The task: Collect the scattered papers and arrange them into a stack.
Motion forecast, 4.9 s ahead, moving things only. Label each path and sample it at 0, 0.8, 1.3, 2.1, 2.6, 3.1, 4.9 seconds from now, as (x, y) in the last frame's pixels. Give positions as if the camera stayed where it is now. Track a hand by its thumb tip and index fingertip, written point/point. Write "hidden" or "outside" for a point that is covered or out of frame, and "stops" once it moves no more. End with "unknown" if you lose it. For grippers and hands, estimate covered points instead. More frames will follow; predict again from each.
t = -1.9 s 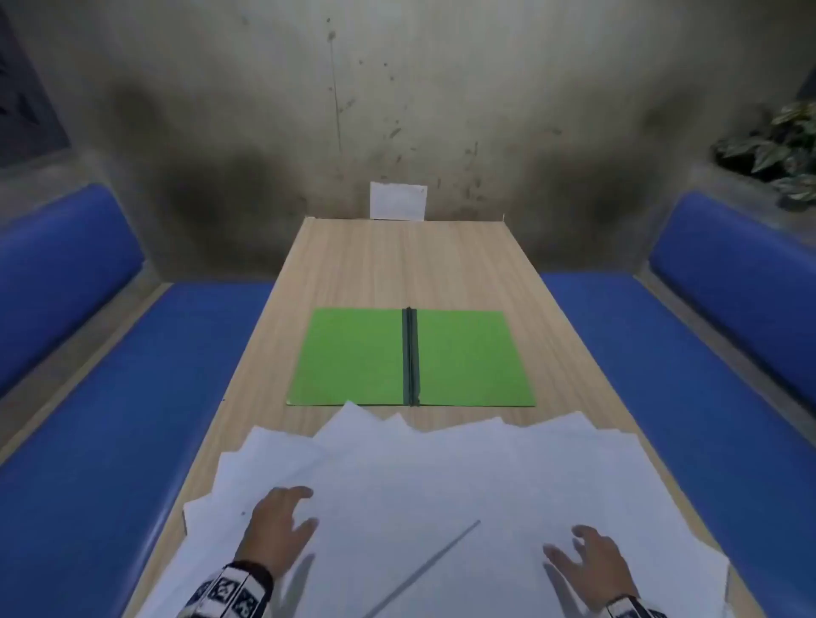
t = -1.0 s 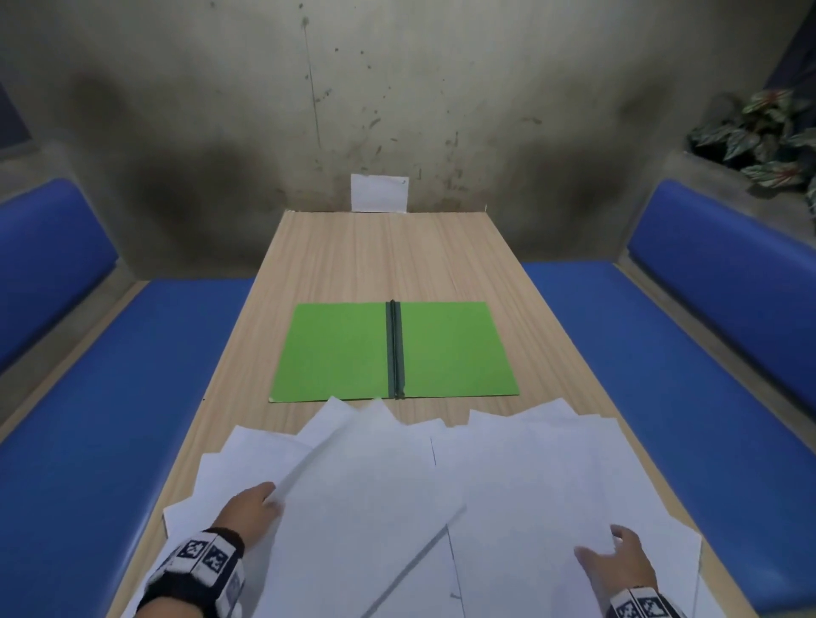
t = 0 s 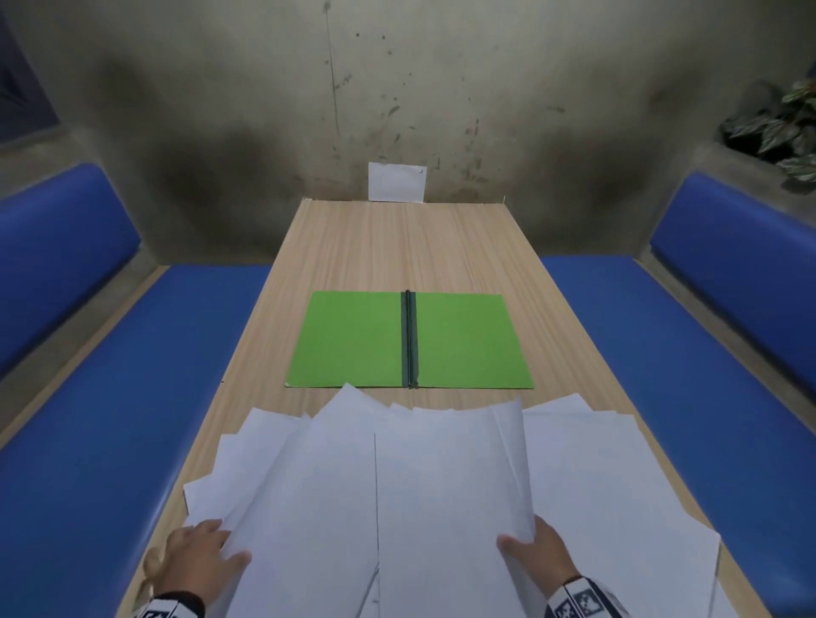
stack of white papers: (312, 516) (291, 419) (418, 461) (413, 479) (417, 495) (378, 469) (339, 526)
bunch of white sheets: (453, 510) (506, 487) hidden hidden hidden hidden hidden
left hand: (253, 534)/(238, 518) (243, 457)/(246, 435) (361, 482)/(337, 460) (357, 481)/(365, 452) (375, 513)/(381, 488) (332, 469)/(329, 474) (281, 541)/(267, 526)
right hand: (499, 541)/(507, 525) (555, 521)/(558, 510) (505, 463)/(503, 449) (466, 488)/(466, 457) (455, 510)/(461, 506) (468, 508)/(466, 475) (663, 550)/(669, 548)

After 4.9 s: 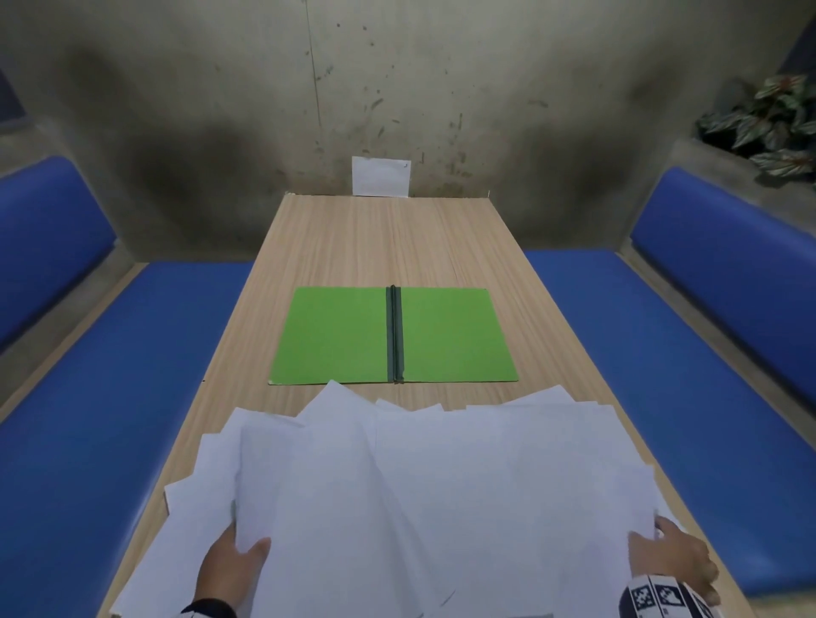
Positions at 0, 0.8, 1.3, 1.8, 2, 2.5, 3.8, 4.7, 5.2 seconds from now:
stack of white papers: (325, 522) (286, 516) (277, 524) (286, 470) (309, 429) (385, 458) (388, 469) (323, 438) (276, 502)
bunch of white sheets: (535, 510) (452, 500) (491, 460) (452, 508) (477, 492) hidden hidden hidden hidden
left hand: (266, 540)/(251, 526) (224, 522)/(211, 514) (213, 534)/(197, 523) (231, 453)/(211, 397) (242, 435)/(260, 405) (343, 451)/(334, 442) (337, 447)/(326, 421) (266, 457)/(263, 464) (221, 519)/(209, 513)
right hand: (641, 534)/(647, 533) (528, 508)/(535, 494) (544, 484)/(540, 468) (503, 529)/(512, 517) (508, 510)/(508, 505) (453, 449)/(446, 445) (432, 453)/(434, 429) (482, 489)/(485, 483) (504, 500)/(500, 486)

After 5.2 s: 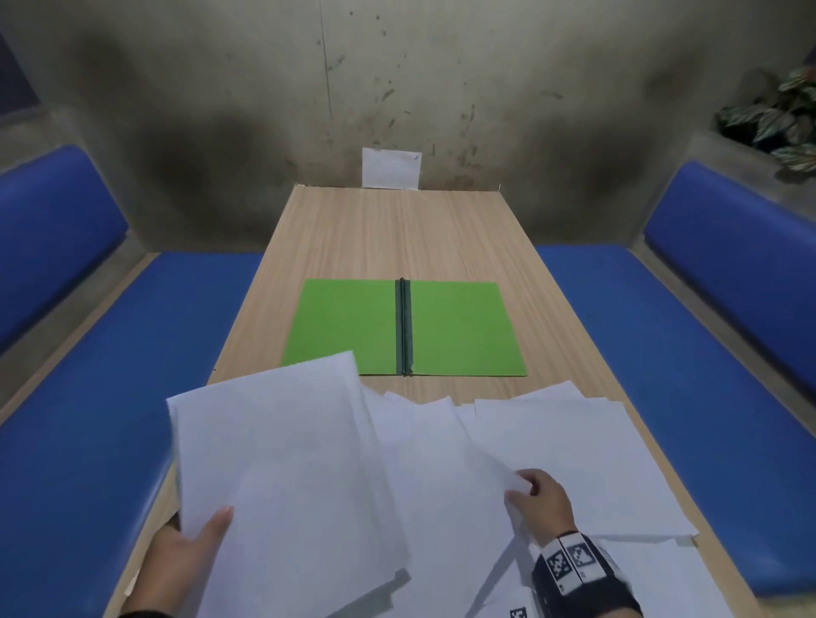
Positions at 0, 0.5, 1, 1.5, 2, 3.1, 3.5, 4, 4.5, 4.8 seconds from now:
stack of white papers: (287, 491) (378, 505) (327, 505) (317, 515) (313, 514) (319, 517) (334, 491) (354, 433) (405, 431) (404, 407)
bunch of white sheets: hidden hidden (461, 504) (547, 483) (542, 504) (523, 508) (530, 494) (563, 410) hidden hidden
left hand: (233, 505)/(222, 499) (321, 492)/(316, 491) (270, 507)/(250, 497) (264, 522)/(244, 527) (272, 529)/(255, 542) (273, 532)/(264, 532) (289, 508)/(263, 500) (294, 454)/(289, 436) (342, 427)/(334, 410) (330, 408)/(325, 397)
right hand: (513, 494)/(509, 480) (472, 435)/(473, 427) (486, 502)/(491, 506) (602, 535)/(597, 549) (603, 528)/(597, 515) (584, 526)/(577, 516) (587, 519)/(588, 503) (589, 448)/(588, 433) (485, 443)/(476, 432) (500, 407)/(480, 399)

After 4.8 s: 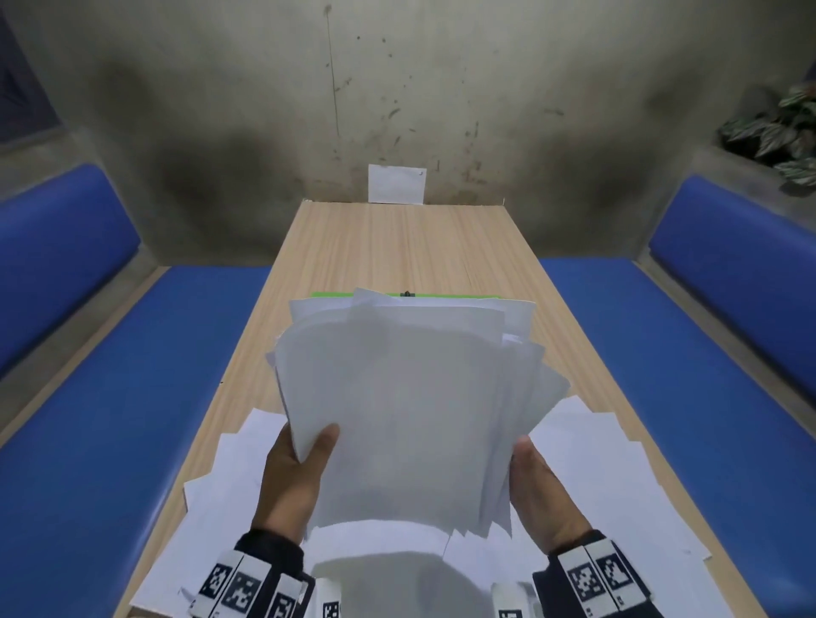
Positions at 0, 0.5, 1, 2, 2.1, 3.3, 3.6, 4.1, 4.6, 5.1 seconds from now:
stack of white papers: (408, 420) (419, 450) (421, 463) (411, 484) (414, 482) (315, 506) (337, 518) (366, 554) (383, 536) (333, 564)
white paper sheet: hidden hidden hidden hidden hidden (570, 524) (580, 523) (644, 447) (631, 451) hidden
left hand: (335, 421)/(330, 410) (358, 428)/(301, 367) (329, 409)/(333, 394) (299, 450)/(310, 393) (359, 495)/(329, 419) (269, 532)/(245, 524) (285, 531)/(275, 518) (360, 501)/(372, 489) (369, 501)/(373, 496) (320, 520)/(325, 522)
right hand: (504, 421)/(483, 413) (488, 421)/(477, 394) (560, 404)/(488, 401) (531, 420)/(504, 399) (497, 471)/(490, 419) (621, 562)/(685, 561) (677, 545)/(662, 543) (733, 501)/(734, 474) (699, 443)/(696, 431) (536, 509)/(539, 495)

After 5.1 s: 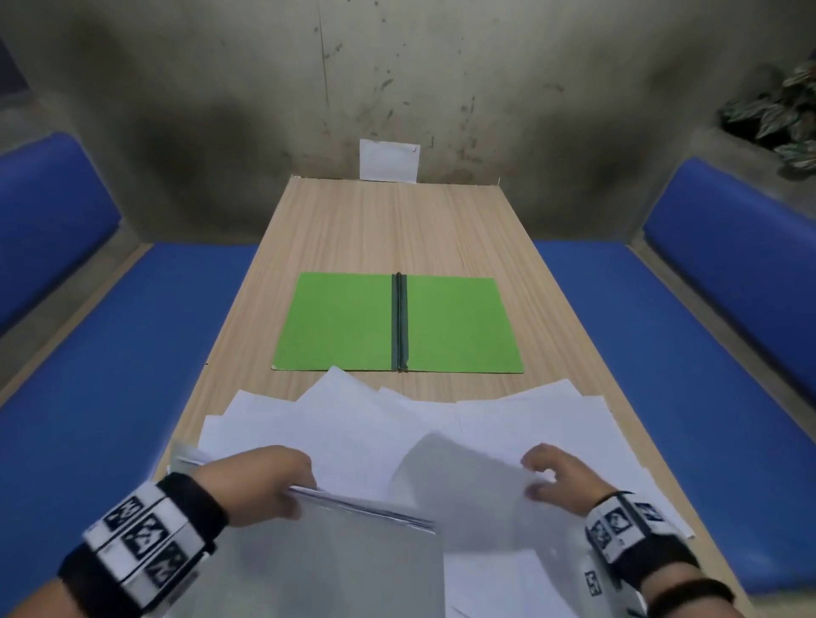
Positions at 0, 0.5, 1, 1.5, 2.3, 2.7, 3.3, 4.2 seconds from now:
stack of white papers: (319, 548) (318, 414) (319, 475) (322, 474) (318, 485) (328, 464) (400, 471) (385, 460)
bunch of white sheets: hidden (459, 528) (504, 524) (577, 448) (586, 452) (476, 435) hidden hidden
left hand: (306, 505)/(311, 506) (273, 401)/(260, 374) (297, 487)/(287, 508) (301, 485)/(288, 504) (293, 498)/(286, 511) (317, 462)/(319, 453) (285, 424)/(340, 431) (309, 391)/(304, 415)
right hand: (524, 491)/(528, 478) (506, 508)/(490, 492) (573, 511)/(555, 505) (590, 501)/(587, 512) (618, 487)/(621, 475) (533, 433)/(524, 407) (446, 489)/(441, 467) (451, 384)/(458, 381)

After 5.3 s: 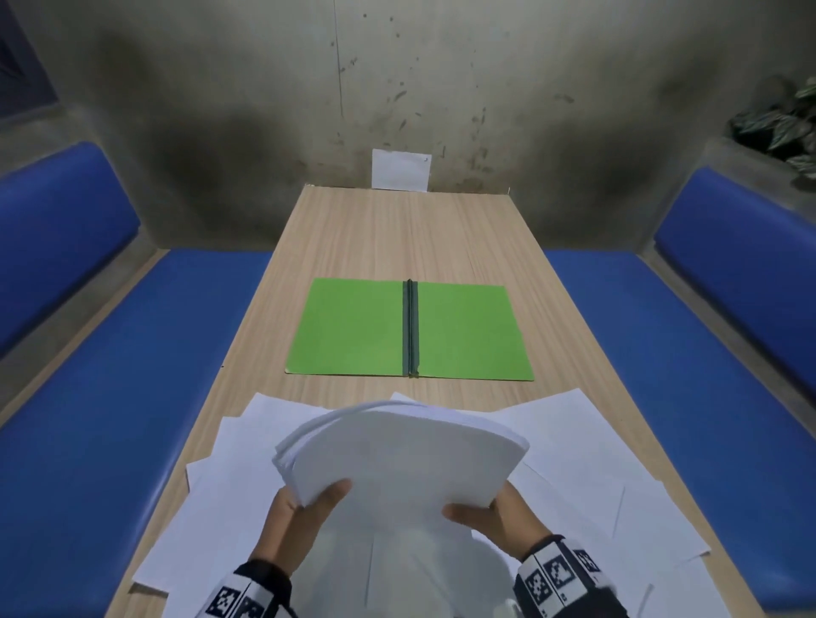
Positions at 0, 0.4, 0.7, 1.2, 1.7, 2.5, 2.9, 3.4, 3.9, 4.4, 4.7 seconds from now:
stack of white papers: (402, 471) (336, 475) (328, 502) (332, 519) (281, 525) (319, 524) (298, 551) (294, 543) (314, 534) (296, 518) (241, 505)
bunch of white sheets: hidden (494, 503) (493, 500) (456, 497) (530, 503) (584, 389) (483, 481) (455, 500) (449, 510) (446, 503) (425, 482)
left hand: (355, 478)/(343, 475) (293, 474)/(288, 474) (292, 518)/(277, 519) (295, 549)/(272, 540) (245, 553)/(226, 565) (272, 550)/(253, 552) (264, 567)/(242, 588) (239, 565)/(220, 599) (265, 532)/(249, 529) (241, 516)/(235, 510) (189, 523)/(175, 510)
right hand: (435, 512)/(443, 487) (541, 526)/(572, 485) (553, 497)/(551, 503) (495, 504)/(513, 487) (590, 518)/(594, 520) (657, 393)/(640, 385) (539, 463)/(535, 454) (511, 489)/(510, 477) (505, 492)/(501, 479) (504, 485)/(496, 475) (469, 447)/(467, 444)

